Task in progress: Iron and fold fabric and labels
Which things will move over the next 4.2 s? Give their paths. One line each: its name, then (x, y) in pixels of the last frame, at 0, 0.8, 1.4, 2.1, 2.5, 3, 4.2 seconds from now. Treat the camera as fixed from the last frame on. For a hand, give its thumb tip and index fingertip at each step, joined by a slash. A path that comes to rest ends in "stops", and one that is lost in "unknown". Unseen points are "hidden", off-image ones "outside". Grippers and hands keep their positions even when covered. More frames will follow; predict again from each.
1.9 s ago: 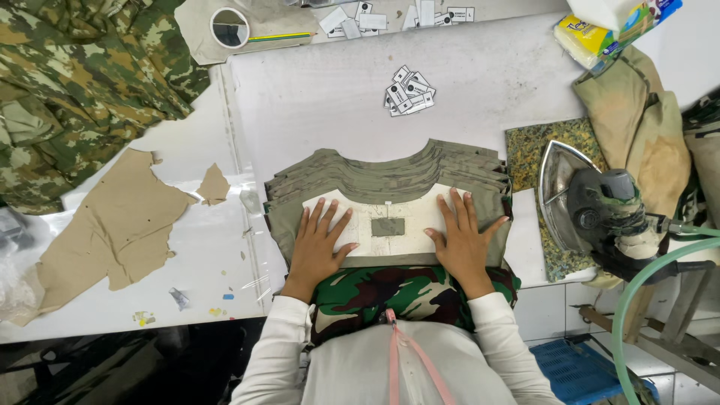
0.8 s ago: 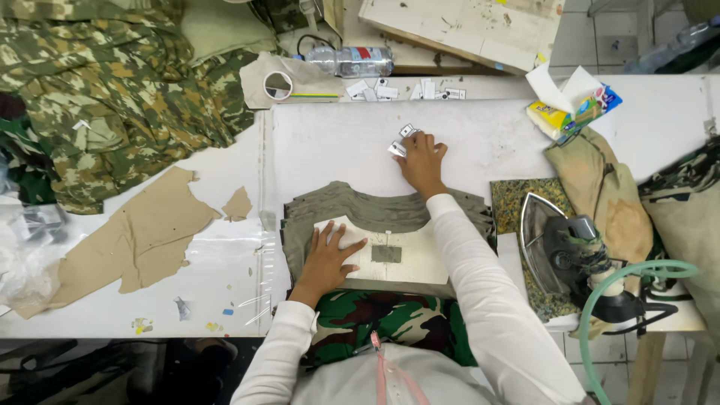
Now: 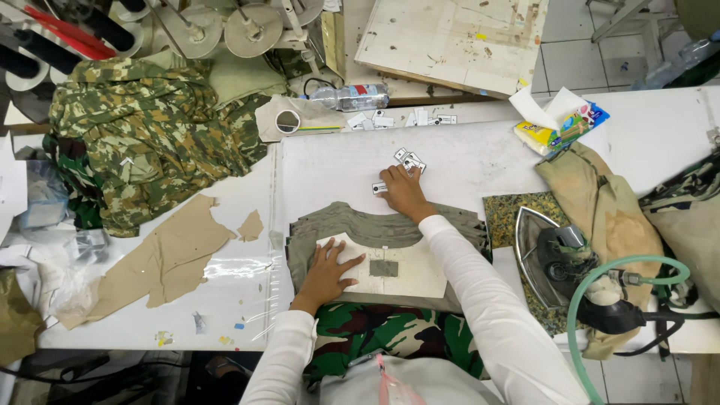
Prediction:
steam iron with green hose: (559, 263) (559, 263) (559, 263) (559, 263) (559, 263) (559, 263) (509, 263)
small white printed label: (380, 188) (379, 194) (386, 200) (412, 186) (384, 260) (379, 269) (382, 268)
right hand: (381, 193)/(383, 179) (385, 204)/(383, 186) (390, 206)/(395, 195) (410, 187)/(411, 186) (387, 260)/(388, 258) (389, 270)/(399, 258) (507, 259)/(524, 237)

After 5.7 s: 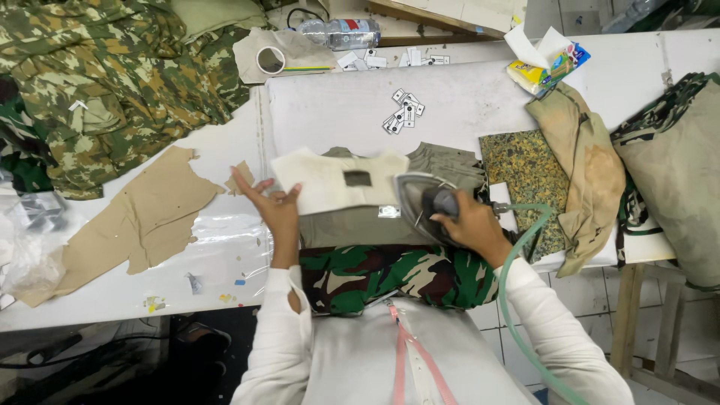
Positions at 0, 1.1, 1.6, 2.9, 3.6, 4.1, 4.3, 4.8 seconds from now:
cream neckline template with window: (347, 181) (327, 142) stops
steam iron with green hose: (441, 211) (550, 192) (557, 192) stops
camouflage shirt panel: (394, 275) (394, 275) (402, 273) (406, 275) (399, 238) (393, 208) stops
left hand: (297, 186)/(230, 173) (365, 230)/(379, 210) (335, 234)/(336, 210) (358, 280)/(367, 275) (330, 230)/(346, 224) (376, 206)/(390, 194) (367, 212)/(370, 193) (381, 210)/(381, 198)
right hand: (435, 216)/(453, 195) (555, 177)/(575, 161) (452, 281)/(453, 282) (476, 305)/(470, 307) (487, 232)/(478, 230) (432, 185)/(431, 175) (452, 240)/(436, 234) (455, 222)/(466, 207)

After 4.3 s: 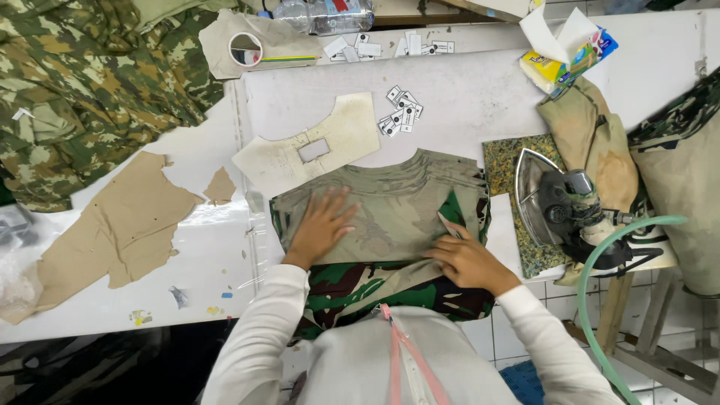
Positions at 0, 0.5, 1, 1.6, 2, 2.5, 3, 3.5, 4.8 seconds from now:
cream neckline template with window: (312, 150) (312, 150) (312, 150) (312, 143) (309, 149) (380, 224) (381, 217) stops
left hand: (354, 227)/(358, 204) (370, 226)/(370, 211) (392, 233)/(406, 212) (263, 163)/(233, 176) (272, 165)/(260, 139) (341, 221)/(329, 193) (354, 229)/(345, 199) stops
right hand: (444, 264)/(428, 257) (449, 241)/(462, 223) (421, 213)/(422, 191) (427, 200)/(436, 174) (450, 190)/(452, 169) (420, 233)/(426, 211) (418, 214)/(422, 194) (415, 215)/(425, 194) (418, 215)/(429, 193)

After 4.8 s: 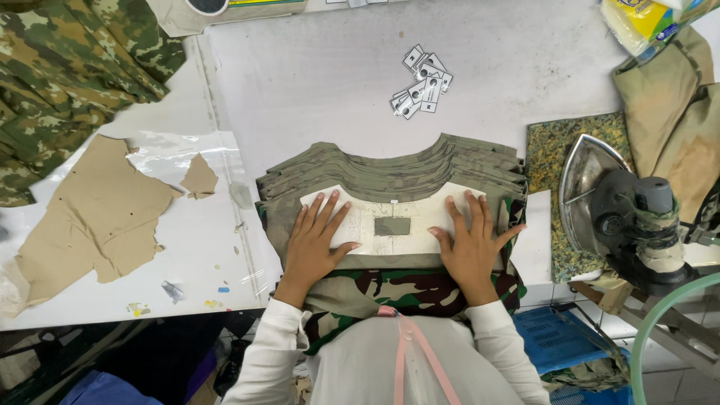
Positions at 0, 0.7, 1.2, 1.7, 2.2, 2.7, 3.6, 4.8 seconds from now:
left hand: (360, 245)/(350, 203) (361, 248)/(352, 206) (358, 250)/(351, 210) (360, 250)/(350, 209) (360, 252)/(351, 211) (359, 252)/(352, 211) (360, 253)/(356, 217) (359, 252)/(379, 229)
right hand: (435, 226)/(450, 200) (434, 227)/(450, 202) (433, 231)/(451, 205) (431, 234)/(450, 206) (432, 236)/(451, 209) (433, 237)/(452, 210) (434, 237)/(451, 210) (403, 222)/(407, 211)

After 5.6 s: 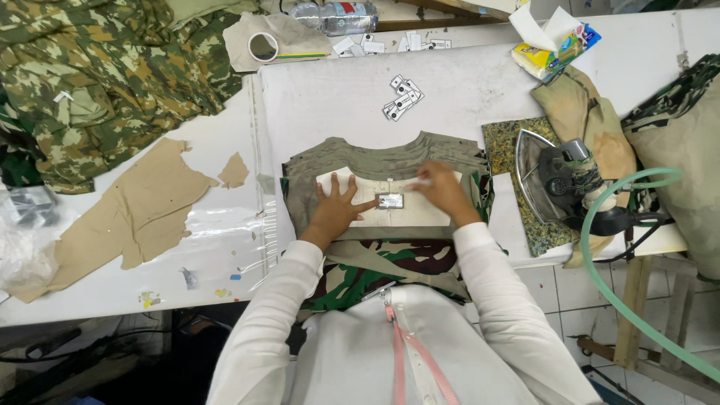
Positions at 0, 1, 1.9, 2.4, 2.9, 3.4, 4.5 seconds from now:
cream neckline template with window: (389, 201) (389, 201) (375, 200) (302, 124) stops
steam iron with green hose: (564, 183) (426, 200) (469, 203) (422, 209) (553, 182) stops
camouflage shirt panel: (390, 262) (390, 262) (390, 262) (390, 262) (390, 262) (395, 260) (392, 202)
left hand: (362, 219)/(377, 200) (362, 218)/(377, 200) (332, 204)/(298, 171) (270, 159)/(243, 159) (343, 256)/(343, 220) (334, 265)/(321, 261) (334, 189)/(332, 168)
right hand: (410, 192)/(418, 178) (429, 207)/(427, 178) (466, 190)/(485, 173) (409, 209)/(415, 185) (552, 153)/(582, 130) (482, 269)/(485, 268) (456, 182)/(464, 167)

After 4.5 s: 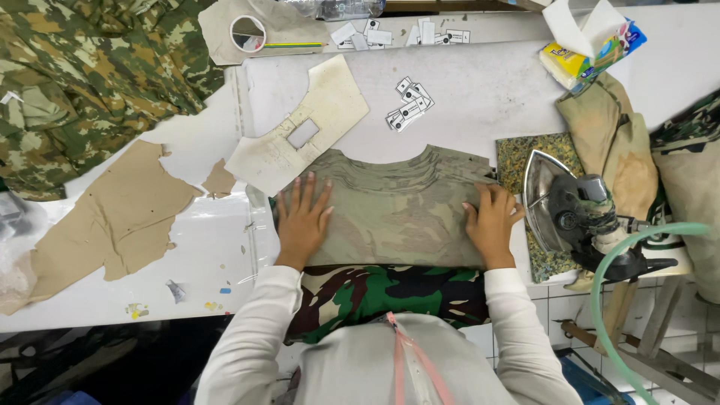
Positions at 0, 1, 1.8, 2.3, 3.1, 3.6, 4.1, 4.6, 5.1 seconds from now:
cream neckline template with window: (302, 133) (302, 133) (305, 128) (386, 221) (388, 215) stops
left hand: (331, 208)/(330, 183) (374, 206)/(376, 180) (284, 170)/(231, 181) (334, 223)/(310, 193) (365, 232)/(357, 196) (367, 231)/(358, 195) (368, 231)/(358, 194) (369, 232)/(359, 195) (323, 207)/(317, 181)
right hand: (466, 203)/(477, 188) (456, 164)/(467, 152) (442, 167)/(460, 158) (445, 222)/(455, 204) (421, 211)/(432, 188) stops

